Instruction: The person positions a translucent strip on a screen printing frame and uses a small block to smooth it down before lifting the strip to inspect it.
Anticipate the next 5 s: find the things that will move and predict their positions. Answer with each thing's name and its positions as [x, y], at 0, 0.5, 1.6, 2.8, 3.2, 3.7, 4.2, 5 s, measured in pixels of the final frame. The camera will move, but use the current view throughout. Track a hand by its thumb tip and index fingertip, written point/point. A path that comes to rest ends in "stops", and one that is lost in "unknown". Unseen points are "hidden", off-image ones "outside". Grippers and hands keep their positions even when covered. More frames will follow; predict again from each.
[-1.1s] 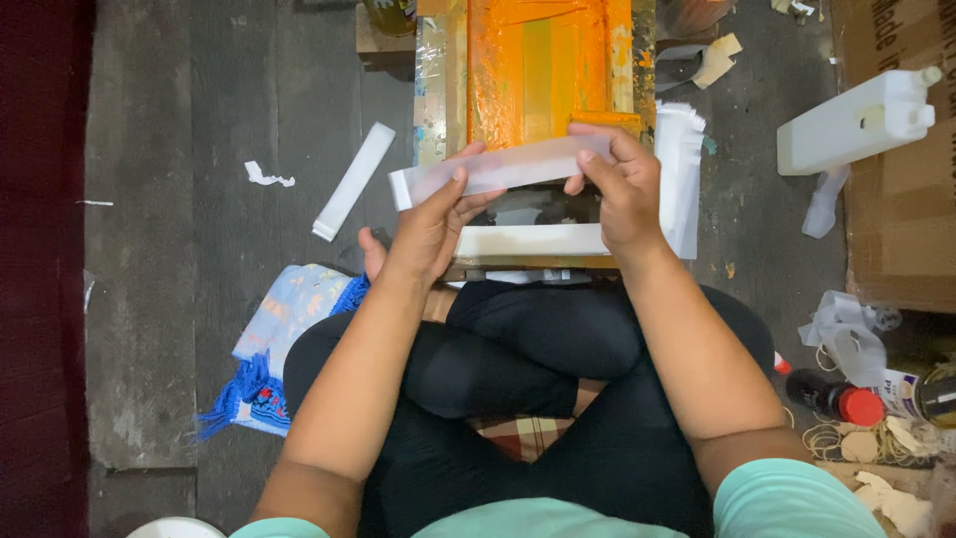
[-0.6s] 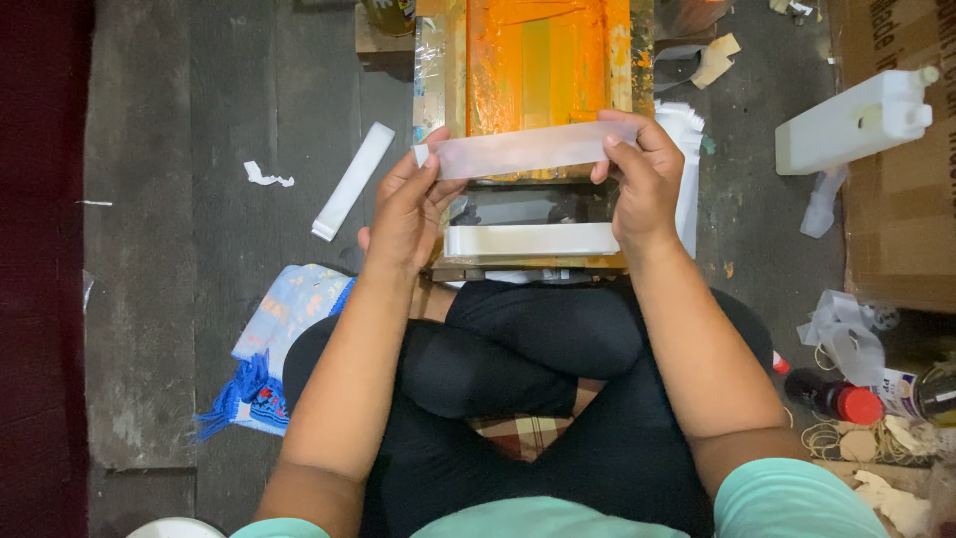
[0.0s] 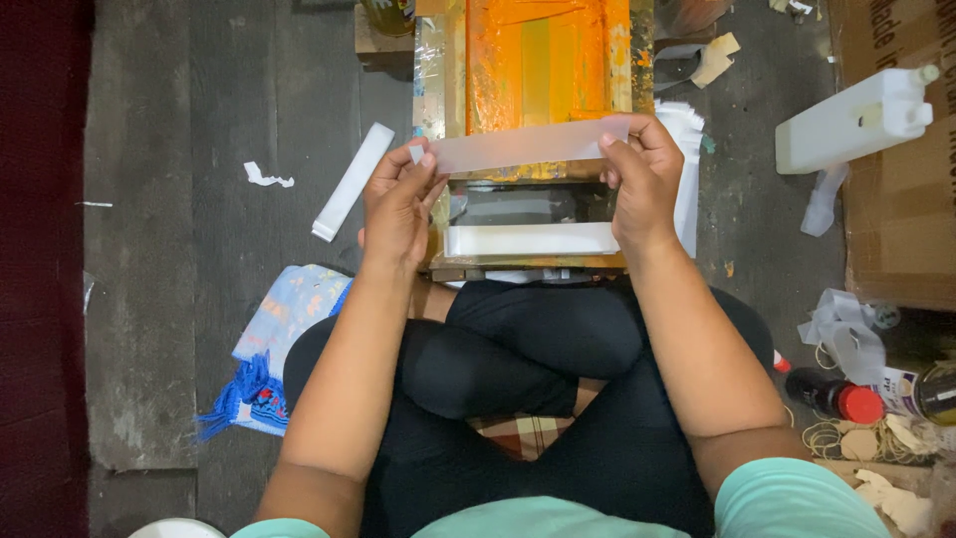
translucent plastic strip: [521, 146] [520, 145] [519, 138] [527, 143] [567, 165] [608, 182] [601, 183] [558, 180]
left hand: [429, 157]/[422, 141] [426, 156]/[420, 146] [423, 166]/[419, 152] [435, 163]/[425, 139] [471, 179]/[461, 145] [509, 209]/[507, 170] [503, 197]/[503, 173] [475, 177]/[458, 161]
right hand: [606, 136]/[604, 125] [601, 139]/[603, 128] [617, 147]/[604, 125] [605, 137]/[610, 106] [570, 158]/[560, 130] [533, 186]/[525, 158] [533, 183]/[522, 163] [543, 177]/[532, 154]

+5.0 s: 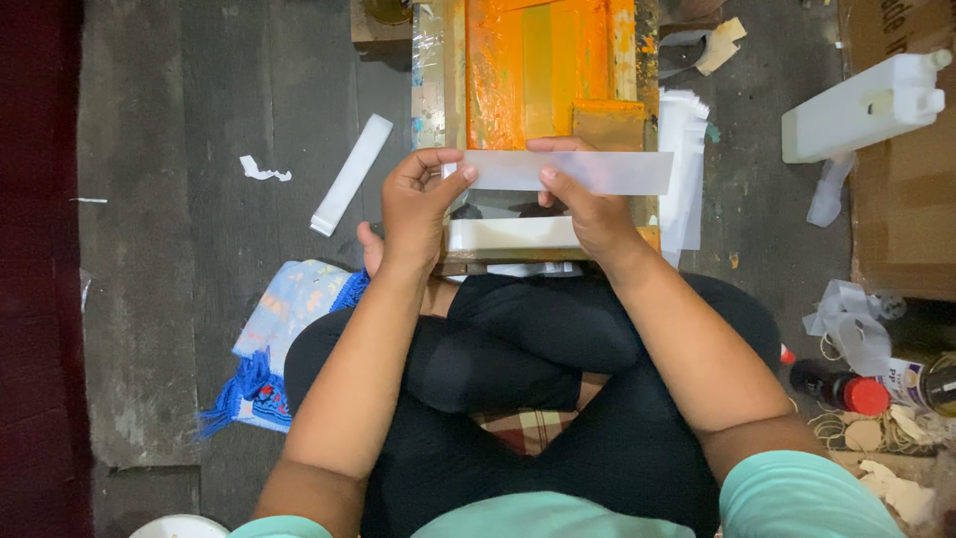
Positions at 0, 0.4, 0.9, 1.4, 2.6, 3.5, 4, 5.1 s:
translucent plastic strip: [560, 172] [535, 163] [495, 152] [485, 148] [459, 186] [493, 162] [507, 152] [467, 138]
left hand: [474, 169]/[457, 153] [452, 158]/[426, 129] [416, 149]/[379, 124] [409, 146]/[395, 118] [498, 177]/[496, 149] [466, 160]/[464, 135] [447, 151]/[444, 128] [377, 141]/[375, 120]
right hand: [544, 168]/[533, 145] [553, 160]/[545, 137] [562, 152]/[555, 126] [571, 150]/[557, 125] [527, 184]/[532, 161] [564, 155]/[569, 137] [577, 146]/[583, 129] [566, 141]/[554, 125]

